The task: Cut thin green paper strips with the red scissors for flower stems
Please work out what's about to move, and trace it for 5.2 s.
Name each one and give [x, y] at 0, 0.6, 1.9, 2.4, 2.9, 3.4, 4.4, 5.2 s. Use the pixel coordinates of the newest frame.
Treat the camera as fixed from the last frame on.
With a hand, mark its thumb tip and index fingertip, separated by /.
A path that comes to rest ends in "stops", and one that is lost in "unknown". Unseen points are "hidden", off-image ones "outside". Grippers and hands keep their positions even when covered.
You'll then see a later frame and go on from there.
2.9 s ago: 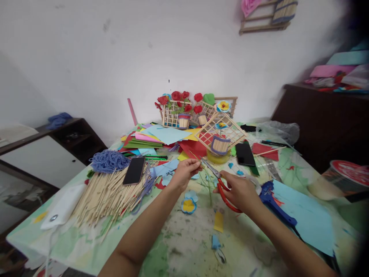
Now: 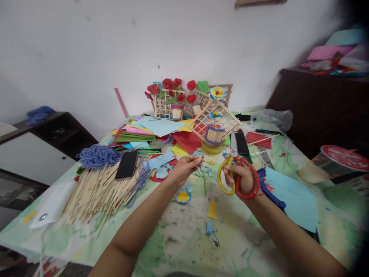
red and yellow handled scissors: [235, 161] [225, 165] [219, 172] [223, 168] [221, 169] [221, 169] [213, 170] [213, 170]
thin green paper strip: [206, 161] [211, 169] [208, 166] [213, 173] [213, 171] [212, 170] [190, 145] [189, 147]
left hand: [204, 159]/[204, 160] [210, 172]/[212, 171] [212, 167]/[208, 167] [202, 158]/[203, 159] [214, 170]/[211, 171] [214, 171]/[211, 172] [198, 154]/[196, 156] [199, 157]/[197, 158]
right hand: [226, 165]/[227, 159] [221, 178]/[218, 165] [208, 178]/[213, 166] [211, 175]/[216, 164] [211, 176]/[217, 165] [212, 174]/[215, 164] [212, 176]/[214, 167] [211, 178]/[213, 166]

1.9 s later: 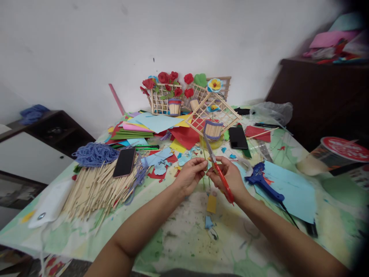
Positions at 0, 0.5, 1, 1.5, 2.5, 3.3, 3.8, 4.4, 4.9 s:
thin green paper strip: [206, 162] [211, 168] [211, 167] [209, 165] [187, 141] stops
left hand: [210, 162]/[206, 163] [199, 153]/[200, 155] [211, 165]/[209, 166] [212, 166]/[209, 167] [195, 149]/[193, 151] [196, 152]/[194, 154] stops

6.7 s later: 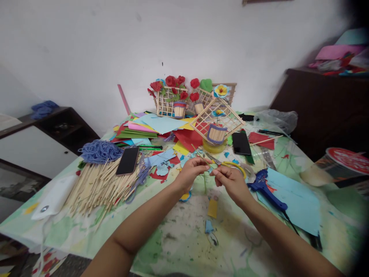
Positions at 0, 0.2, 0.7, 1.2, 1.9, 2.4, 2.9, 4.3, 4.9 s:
thin green paper strip: [208, 165] [211, 168] [209, 164] [203, 154] [189, 147] [188, 154] [188, 151] [197, 164] [198, 166]
left hand: [211, 167]/[211, 163] [214, 168]/[214, 168] [204, 156]/[204, 159] [192, 146]/[190, 149] [182, 140]/[182, 144] [184, 142]/[183, 146] [188, 143]/[185, 146] [199, 153]/[198, 153] [202, 155]/[201, 154]
right hand: [212, 171]/[215, 181] [212, 171]/[216, 182] [215, 170]/[216, 179] [226, 162]/[227, 172] [225, 164]/[226, 171] [276, 262]/[240, 235] unknown

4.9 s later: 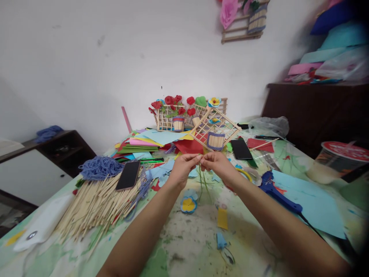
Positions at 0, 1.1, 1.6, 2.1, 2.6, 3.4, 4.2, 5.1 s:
thin green paper strip: [201, 169] [206, 170] [206, 150] [203, 158] [195, 142] [195, 157] [189, 155] [208, 165]
left hand: [204, 157]/[203, 157] [207, 162]/[207, 161] [206, 160]/[204, 162] [203, 161]/[202, 168] [175, 143]/[173, 142] [196, 151]/[194, 157] [190, 147]/[191, 153] [211, 165]/[210, 171]
right hand: [199, 161]/[202, 168] [204, 158]/[202, 160] [210, 149]/[210, 152] [205, 157]/[209, 164] [219, 141]/[222, 146] [197, 161]/[197, 168] [196, 161]/[197, 165] [208, 152]/[210, 156]

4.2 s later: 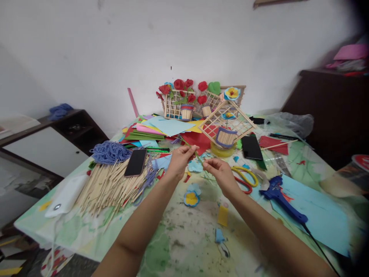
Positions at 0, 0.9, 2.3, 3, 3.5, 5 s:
thin green paper strip: [197, 155] [216, 167] [211, 148] [210, 157] [212, 157] [189, 147]
left hand: [199, 146]/[199, 152] [219, 168]/[217, 172] [204, 155]/[203, 158] [206, 158]/[204, 163] [207, 162]/[205, 165] [196, 149]/[194, 155]
right hand: [204, 162]/[204, 165] [217, 154]/[219, 158] [220, 152]/[221, 157] [218, 153]/[218, 153] [218, 153]/[219, 156] [239, 174]/[244, 174]

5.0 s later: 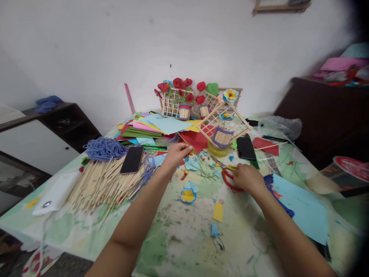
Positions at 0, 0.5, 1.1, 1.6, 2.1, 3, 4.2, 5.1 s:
red and yellow handled scissors: [226, 169] [227, 168] [223, 166] [220, 171] stops
right hand: [234, 172]/[239, 173] [235, 176]/[237, 171] [223, 177]/[225, 161] [218, 183]/[221, 165] [219, 182]/[220, 168] stops

